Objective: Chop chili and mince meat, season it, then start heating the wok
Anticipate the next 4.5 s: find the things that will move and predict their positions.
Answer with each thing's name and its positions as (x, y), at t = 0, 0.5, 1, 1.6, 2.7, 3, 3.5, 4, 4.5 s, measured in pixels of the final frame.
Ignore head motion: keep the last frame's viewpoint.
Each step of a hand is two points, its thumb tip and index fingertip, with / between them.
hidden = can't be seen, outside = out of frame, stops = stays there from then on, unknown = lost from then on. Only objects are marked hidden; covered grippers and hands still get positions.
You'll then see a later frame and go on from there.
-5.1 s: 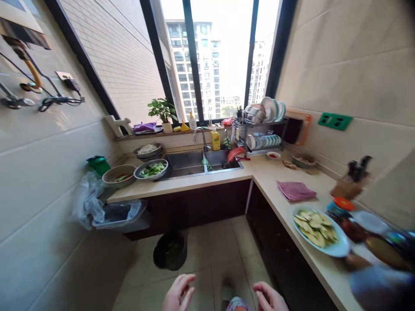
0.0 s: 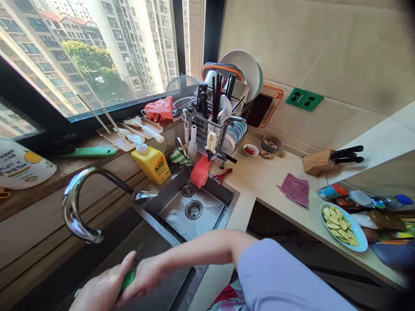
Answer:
green and white striped cloth: (128, 280) (142, 289) (219, 253) (295, 195) (234, 193) (291, 201) (281, 178) (226, 190) outside
red-handled kitchen scissors: (222, 176) (222, 176) (222, 176) (223, 177) (190, 139) hidden hidden hidden hidden
purple cloth: (296, 190) (296, 190) (296, 190) (296, 190) (296, 190) (296, 190) (302, 169) hidden hidden
right hand: outside/(130, 296) (145, 289)/(144, 274) (212, 240)/(209, 234) (294, 208)/(289, 198) (244, 200)/(238, 198) (293, 205)/(289, 204) (280, 178)/(278, 175) (230, 194)/(224, 192) outside

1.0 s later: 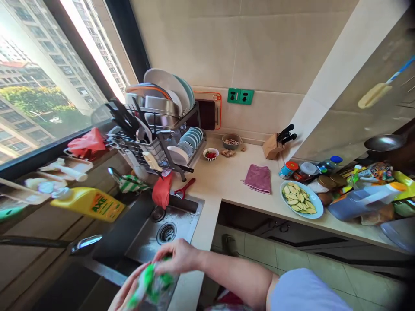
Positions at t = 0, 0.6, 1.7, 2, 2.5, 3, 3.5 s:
green and white striped cloth: (149, 285) (253, 186) (195, 204) (250, 193) (245, 172) (189, 203) outside
red-handled kitchen scissors: (184, 189) (185, 191) (138, 163) hidden hidden hidden hidden
purple cloth: (258, 178) (258, 178) (258, 178) (258, 178) (261, 158) hidden hidden
left hand: (159, 266)/(163, 261) (209, 191)/(207, 189) (142, 164)/(138, 161) (153, 172)/(140, 169) (189, 232)/(177, 236) outside unknown
right hand: (159, 269)/(157, 262) (256, 199)/(249, 191) (208, 207)/(202, 207) (253, 197)/(250, 196) (244, 172)/(242, 170) (193, 206)/(188, 206) outside

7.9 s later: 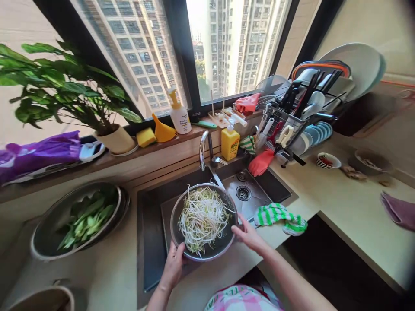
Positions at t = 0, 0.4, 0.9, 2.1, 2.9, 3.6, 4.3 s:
metal strainer of bean sprouts: (204, 221) (207, 231) (195, 223) (198, 219) (197, 221) (195, 223) (168, 247)
left hand: (187, 241)/(181, 230) (185, 247)/(179, 234) (181, 248)/(175, 237) (184, 246)/(173, 235) (181, 245)/(172, 236) (179, 250)/(172, 240) (148, 285)/(141, 273)
right hand: (232, 224)/(232, 209) (202, 196)/(194, 197) (204, 215)/(205, 215) (200, 204)/(200, 206) (198, 204)/(199, 205) (199, 199)/(200, 200) (200, 203)/(194, 202)

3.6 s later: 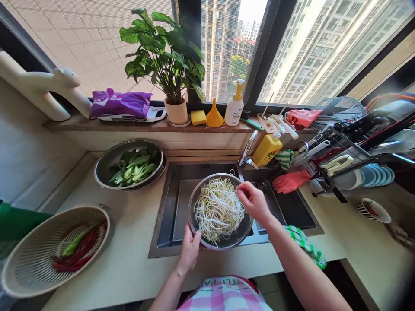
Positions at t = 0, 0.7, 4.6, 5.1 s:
metal strainer of bean sprouts: (220, 211) (193, 222) (326, 216) (354, 249)
small white bowl of chopped chili: (374, 211) (374, 211) (402, 286) outside
left hand: (202, 227)/(194, 216) (172, 244)/(164, 231) (267, 222)/(259, 209) unknown
right hand: (239, 191)/(238, 193) (232, 195)/(227, 192) outside outside

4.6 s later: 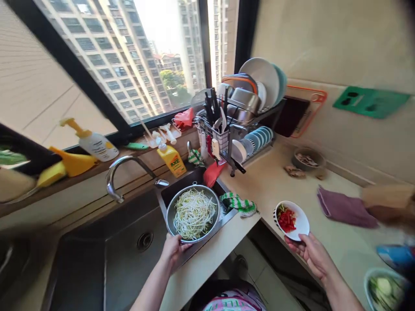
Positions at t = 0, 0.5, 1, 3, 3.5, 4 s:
metal strainer of bean sprouts: (193, 213) (219, 230) hidden hidden hidden hidden
small white bowl of chopped chili: (291, 220) outside hidden hidden hidden hidden
right hand: (296, 236)/(295, 228) outside unknown

